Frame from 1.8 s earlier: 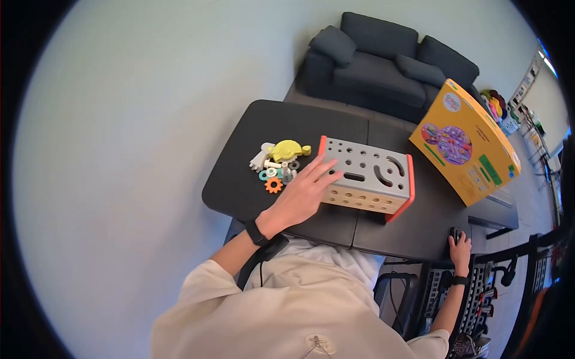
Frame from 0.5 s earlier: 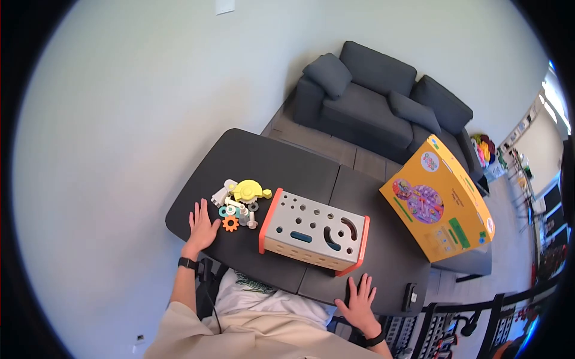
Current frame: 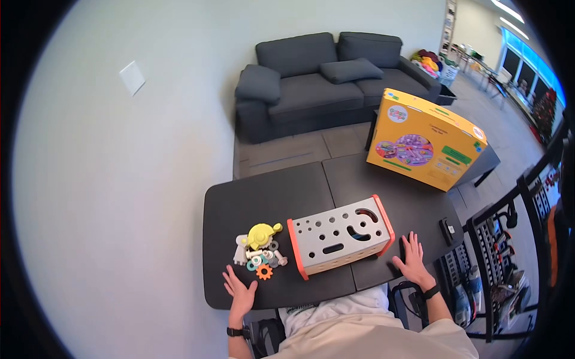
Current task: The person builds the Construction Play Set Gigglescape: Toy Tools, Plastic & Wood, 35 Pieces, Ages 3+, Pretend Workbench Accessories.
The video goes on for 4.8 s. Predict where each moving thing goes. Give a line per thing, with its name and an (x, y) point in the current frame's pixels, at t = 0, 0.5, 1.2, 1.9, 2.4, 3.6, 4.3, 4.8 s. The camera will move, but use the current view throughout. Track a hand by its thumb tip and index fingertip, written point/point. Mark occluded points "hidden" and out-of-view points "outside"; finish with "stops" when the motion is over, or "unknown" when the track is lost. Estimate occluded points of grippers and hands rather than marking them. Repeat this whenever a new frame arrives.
left hand: (257, 281)/(228, 264) (254, 279)/(229, 263) (258, 274)/(234, 265) (242, 266)/(238, 261) (269, 262)/(267, 258) (255, 261)/(247, 253) (262, 261)/(256, 256) (262, 261)/(258, 256)
right hand: (393, 257)/(405, 235) (393, 259)/(402, 235) (384, 271)/(389, 249) (381, 277)/(387, 261) stops

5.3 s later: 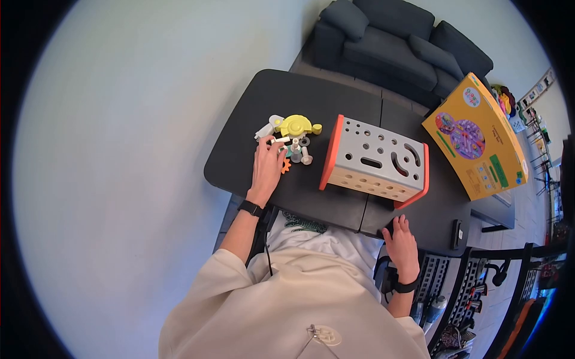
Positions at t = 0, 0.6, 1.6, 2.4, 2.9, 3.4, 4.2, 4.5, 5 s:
wooden toy workbench with red ends: (376, 161) (376, 161) (376, 161) (376, 161) (380, 166) (380, 167) (382, 164) stops
white toy bolt: (280, 140) (310, 140) (366, 202) (314, 149) (325, 147) (334, 146) (339, 142) (341, 140) (341, 146)
white toy nut: hidden (312, 158) (363, 212) (378, 184) (387, 192) (419, 213) (408, 206) (425, 202) (429, 201)
left hand: (284, 150)/(282, 143) (308, 157)/(307, 145) (350, 208)/(358, 192) (308, 147)/(306, 141) (317, 145)/(317, 137) (329, 154)/(332, 144) (336, 153)/(334, 137) (339, 151)/(335, 136) (337, 150)/(336, 142)
right hand: (385, 229)/(398, 217) (388, 222)/(392, 212) (366, 207)/(357, 203) (379, 184)/(379, 171) (388, 189)/(385, 178) (422, 210)/(419, 210) (411, 204)/(408, 205) (427, 201)/(426, 197) (430, 200)/(429, 196)

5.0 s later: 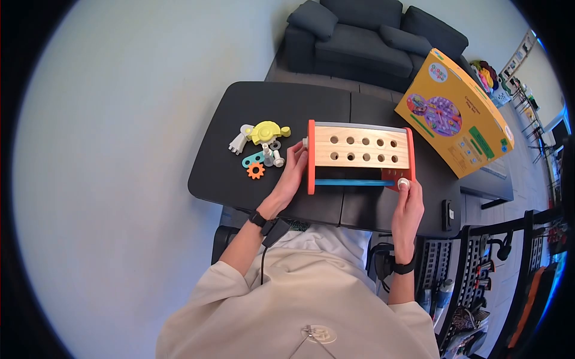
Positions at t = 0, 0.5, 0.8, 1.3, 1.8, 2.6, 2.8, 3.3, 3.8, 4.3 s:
white toy bolt: (305, 143) (305, 148) (307, 152) (311, 153) (309, 155) (308, 155) (308, 156) (307, 163) (305, 165) (303, 165)
white toy nut: (403, 183) (401, 179) (401, 175) (356, 175) (336, 163) (324, 158) (322, 158) hidden hidden hidden
left hand: (303, 148)/(304, 141) (301, 152)/(306, 147) (304, 155)/(308, 152) (307, 151)/(309, 145) (307, 158)/(307, 147) (301, 153)/(305, 149) (302, 149)/(306, 151) (303, 158)/(305, 158) (300, 161)/(302, 162) (296, 161)/(298, 165)
right hand: (405, 182)/(404, 179) (403, 178)/(403, 177) (403, 175)/(401, 174) (358, 177)/(360, 169) (339, 163)/(337, 156) (326, 151)/(325, 161) (324, 151)/(323, 160) (323, 162)/(326, 171) (317, 161)/(319, 168) (318, 161)/(318, 167)

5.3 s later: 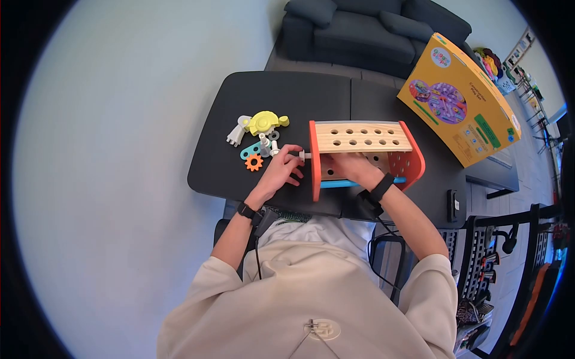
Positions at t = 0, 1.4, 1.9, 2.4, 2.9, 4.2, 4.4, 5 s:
left hand: (298, 149)/(302, 151) (300, 150)/(303, 162) (297, 145)/(300, 165) (298, 147)/(300, 163) (303, 151)/(303, 164) (301, 149)/(304, 162) stops

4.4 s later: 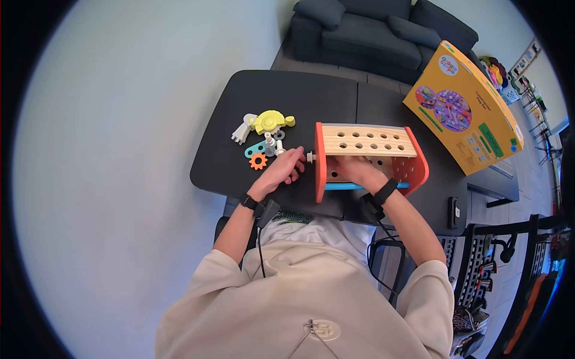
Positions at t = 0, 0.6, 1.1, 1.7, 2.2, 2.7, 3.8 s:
left hand: (301, 145)/(304, 161) (305, 146)/(306, 161) (312, 159)/(312, 158) (310, 147)/(310, 166) stops

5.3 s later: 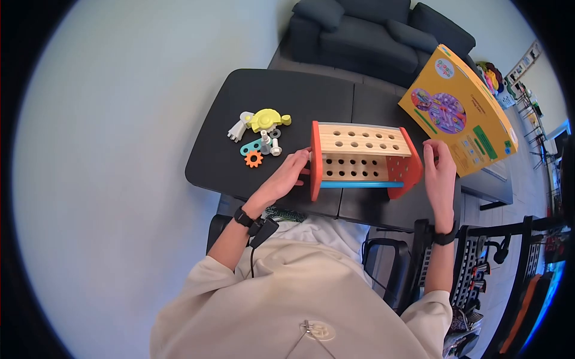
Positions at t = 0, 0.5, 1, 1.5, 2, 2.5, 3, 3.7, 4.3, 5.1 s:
wooden toy workbench with red ends: (363, 160) (365, 145) (353, 139) (351, 142) stops
white toy bolt: (310, 155) (304, 138) (298, 120) stops
gray toy bolt: (265, 147) (265, 147) (265, 147) (265, 145) (283, 156) (311, 189) (333, 188) (362, 179) (367, 170) (366, 166)
dark gray toy nut: (275, 133) (275, 133) (275, 133) (275, 133) (275, 133) (275, 133) (275, 133) (280, 143) (284, 153) (290, 152)
left hand: (305, 149)/(310, 148) (316, 147)/(314, 123) (304, 169)/(301, 136) (263, 141)/(262, 133) (272, 154)/(272, 148) (301, 188)/(306, 180) (285, 152)/(284, 144) (279, 152)/(282, 145) (287, 158)/(283, 144) (288, 150)/(294, 146)
right hand: (426, 144)/(426, 144) (417, 157)/(406, 150) (391, 170)/(391, 159) (394, 180)/(398, 170) (355, 197)/(355, 187) (322, 197)/(322, 182) (341, 196)/(342, 185) (367, 188)/(373, 182) (365, 178)/(375, 175) (374, 169)/(409, 155)

